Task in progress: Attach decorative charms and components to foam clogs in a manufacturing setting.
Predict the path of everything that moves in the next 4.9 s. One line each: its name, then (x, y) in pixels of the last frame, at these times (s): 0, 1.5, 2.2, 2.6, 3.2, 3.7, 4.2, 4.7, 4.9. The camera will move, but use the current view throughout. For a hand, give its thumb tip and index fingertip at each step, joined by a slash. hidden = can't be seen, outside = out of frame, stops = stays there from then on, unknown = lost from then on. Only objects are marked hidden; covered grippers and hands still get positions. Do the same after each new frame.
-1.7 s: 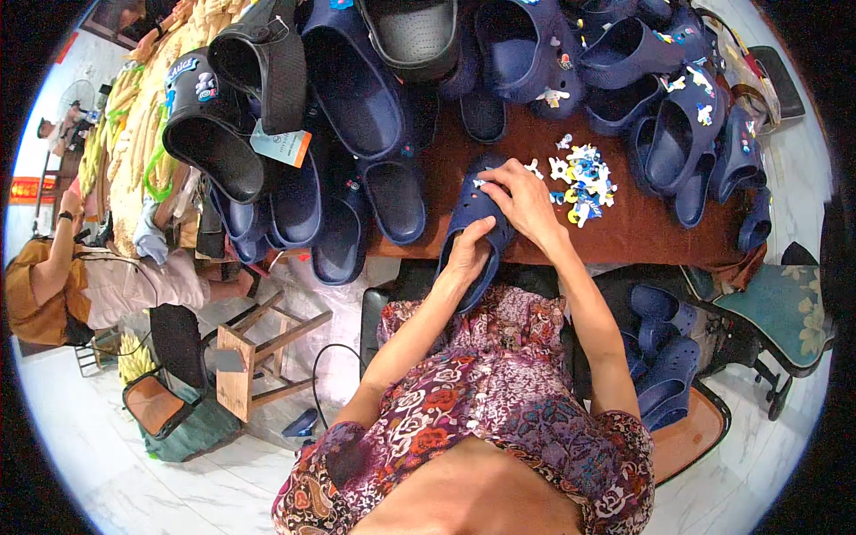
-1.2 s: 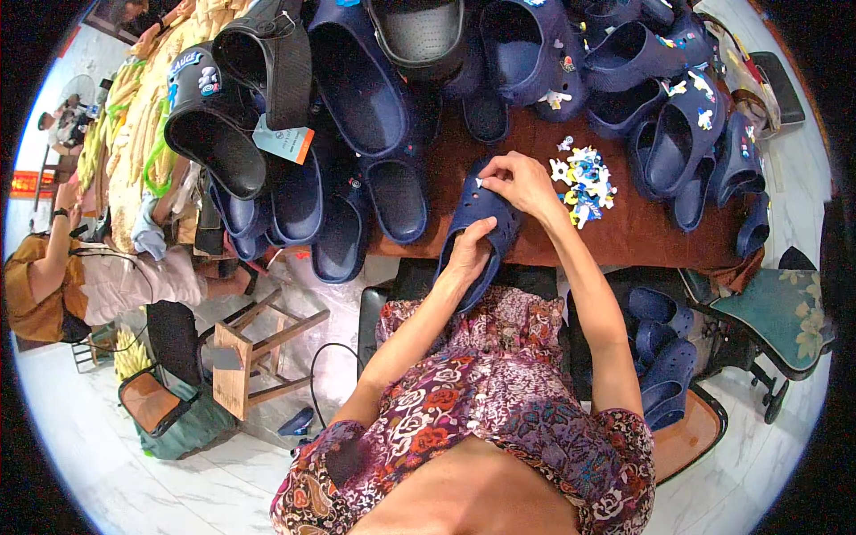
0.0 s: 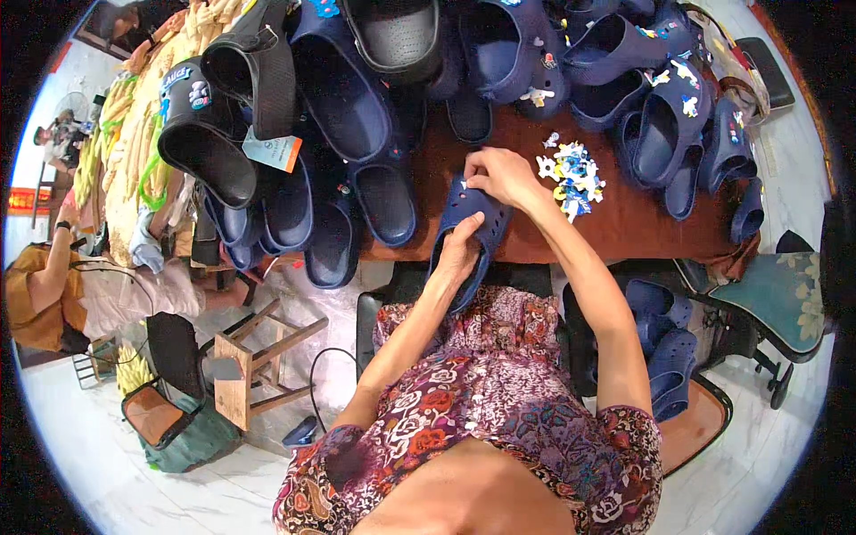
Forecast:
navy foam clog: (468, 235) (473, 226) (474, 219) (477, 220) (459, 227) (452, 234) (449, 241) (439, 249) (444, 247)
left hand: (477, 214)/(484, 205) (463, 206)/(470, 197) (450, 202)/(464, 192) (455, 210)/(466, 199) (466, 210)/(471, 204) (478, 221)/(471, 213) (491, 228)/(483, 216) (472, 231)/(468, 219) (460, 228)/(463, 220)
right hand: (473, 187)/(475, 179) (546, 198)/(544, 191) (540, 186)/(545, 181) (534, 187)/(537, 184) (476, 207)/(477, 201) (485, 212)/(485, 200) (493, 216)/(496, 203) (478, 220)/(482, 208) (474, 219)/(474, 204)

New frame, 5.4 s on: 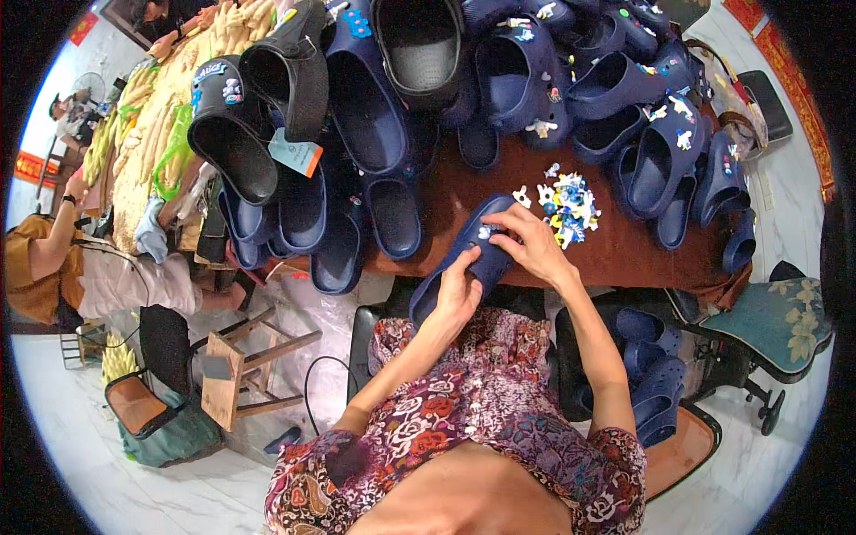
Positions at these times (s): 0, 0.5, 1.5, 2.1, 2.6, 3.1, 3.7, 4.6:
white heart charm: hidden hidden hidden (482, 254) (477, 253) (474, 250) (471, 247) (469, 240)
left hand: (476, 249)/(478, 241) (472, 248)/(477, 238) (454, 249)/(466, 247) (472, 257)/(484, 253) (472, 254)/(484, 254) (471, 252)/(478, 255) (475, 249)/(478, 244) (478, 251)/(481, 246)
right hand: (496, 237)/(490, 221) (481, 233)/(480, 224) (549, 224)/(554, 221) (489, 254)/(490, 249) (486, 258)/(486, 252) (497, 269)/(495, 258) (518, 258)/(520, 245) (555, 250)/(560, 241)

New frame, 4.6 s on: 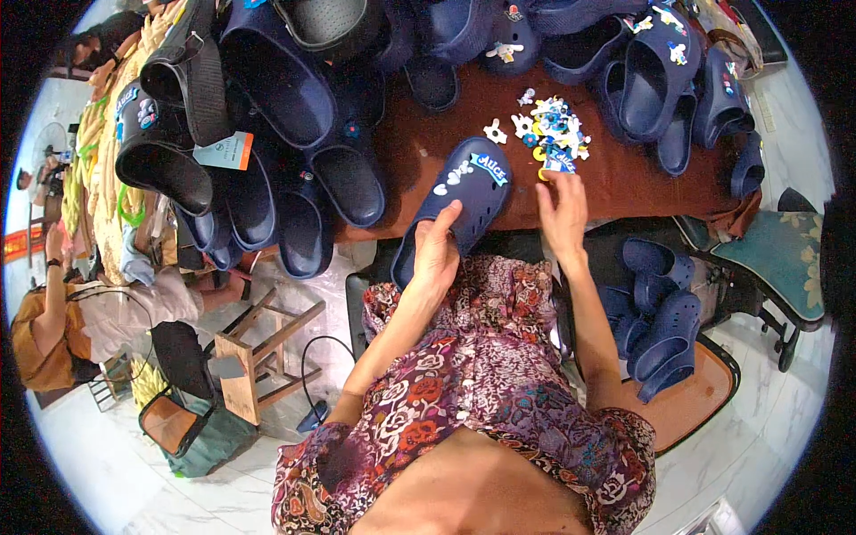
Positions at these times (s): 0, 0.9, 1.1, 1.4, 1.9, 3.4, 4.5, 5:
round yellow charm: (543, 174) (538, 180) (527, 183) (528, 182) (498, 204) stops
left hand: (452, 202)/(457, 194) (470, 203)/(474, 198) (470, 202)/(475, 198) (472, 205)/(477, 203) (472, 208)/(473, 204) (484, 222)/(471, 206) (481, 219)/(464, 205) (481, 215)/(462, 206)
right hand: (541, 186)/(546, 175) (542, 185)/(548, 185) (533, 188)/(537, 187) (533, 184)/(536, 175) (502, 206)/(501, 199) (498, 207)/(502, 203) (491, 208)/(498, 203) (528, 156)/(532, 140)

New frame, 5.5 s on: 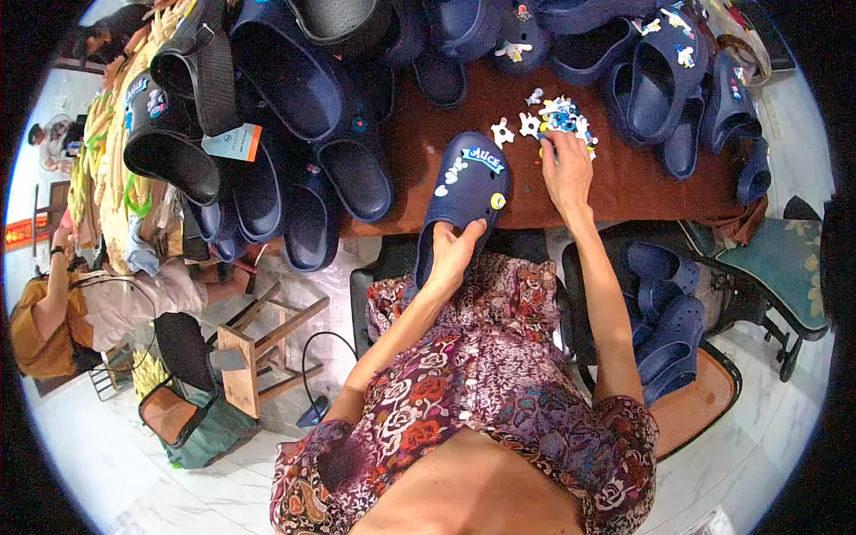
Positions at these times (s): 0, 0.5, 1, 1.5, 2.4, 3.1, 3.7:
blue flower charm: (543, 136) (496, 206) (490, 210) (488, 211) (485, 214) (486, 214) hidden
right hand: (544, 144)/(547, 138) (503, 212)/(501, 202) (501, 223)/(499, 211) (494, 221)/(495, 211) (496, 237)/(496, 218) (557, 167)/(566, 156) (559, 156)/(565, 156)

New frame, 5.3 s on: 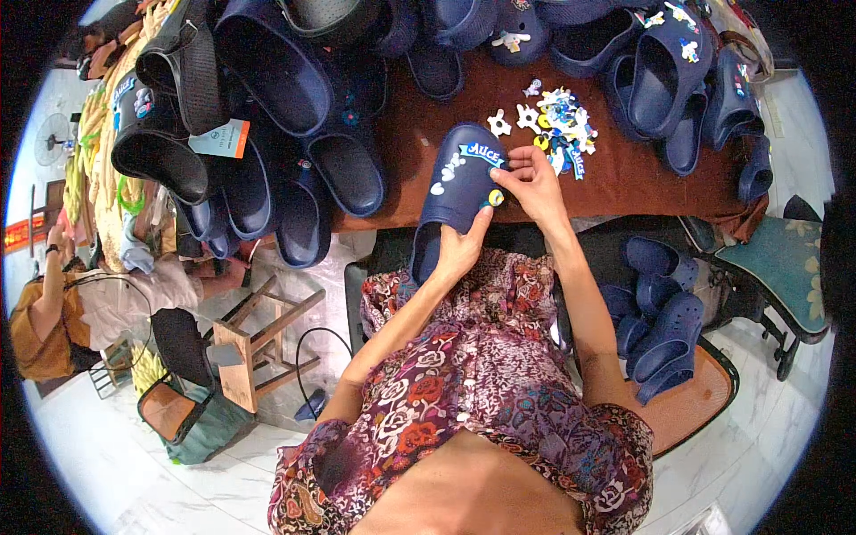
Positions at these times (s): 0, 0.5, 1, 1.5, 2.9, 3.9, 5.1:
left hand: (487, 208)/(474, 193) (486, 207)/(475, 190) (489, 208)/(468, 188) (481, 220)/(467, 199) (480, 228)/(468, 212) (477, 219)/(466, 207) (475, 222)/(466, 200)
right hand: (492, 173)/(505, 157) (488, 170)/(495, 146) (520, 158)/(521, 143) (549, 144)/(549, 131) (485, 220)/(488, 217) (485, 223)/(488, 211) (489, 233)/(491, 223)

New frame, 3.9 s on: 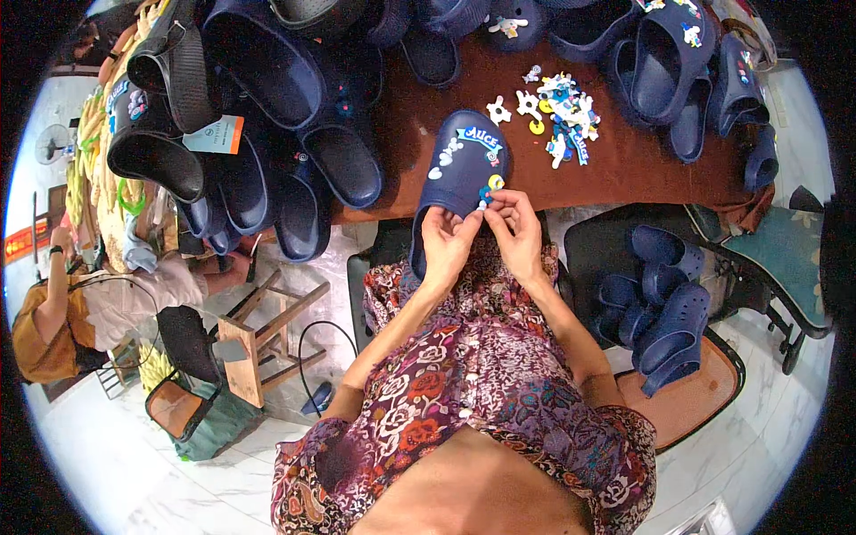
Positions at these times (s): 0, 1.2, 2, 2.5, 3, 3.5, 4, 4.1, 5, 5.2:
navy foam clog: (460, 185) (461, 184) (462, 185) (461, 186) (460, 187) (458, 190) (461, 182) (460, 166) outside outside
Alice banner charm: (480, 138) (479, 139) (482, 142) (483, 144) (483, 141) (478, 149) (470, 139) (457, 120) hidden hidden
white figure charm: (445, 158) (445, 158) (446, 163) (446, 164) (446, 160) (438, 167) (434, 160) (425, 149) hidden hidden
white heart charm: (435, 174) (435, 174) (436, 179) (435, 180) (435, 176) (427, 184) (423, 177) (417, 168) hidden hidden
small pink and teal charm: (494, 156) (493, 157) (495, 162) (495, 163) (493, 159) (490, 169) (486, 160) (478, 141) hidden hidden
tiny white charm: (483, 205) (485, 219) (483, 211) (480, 212) (481, 208) (469, 218) hidden hidden hidden hidden
left hand: (477, 208)/(466, 196) (475, 211)/(466, 189) (481, 212)/(470, 205) (480, 211)/(470, 201) (485, 212)/(470, 195) (477, 213)/(462, 197) (472, 202)/(460, 185) (469, 191)/(457, 173) (448, 184)/(449, 171) (448, 190)/(450, 176)
right hand: (486, 213)/(489, 200) (490, 223)/(492, 212) (491, 218)/(492, 208) (488, 218)/(490, 210) (494, 219)/(491, 209) (498, 211)/(513, 185) (491, 204)/(515, 169) (486, 216)/(510, 173) (593, 1)/outside outside

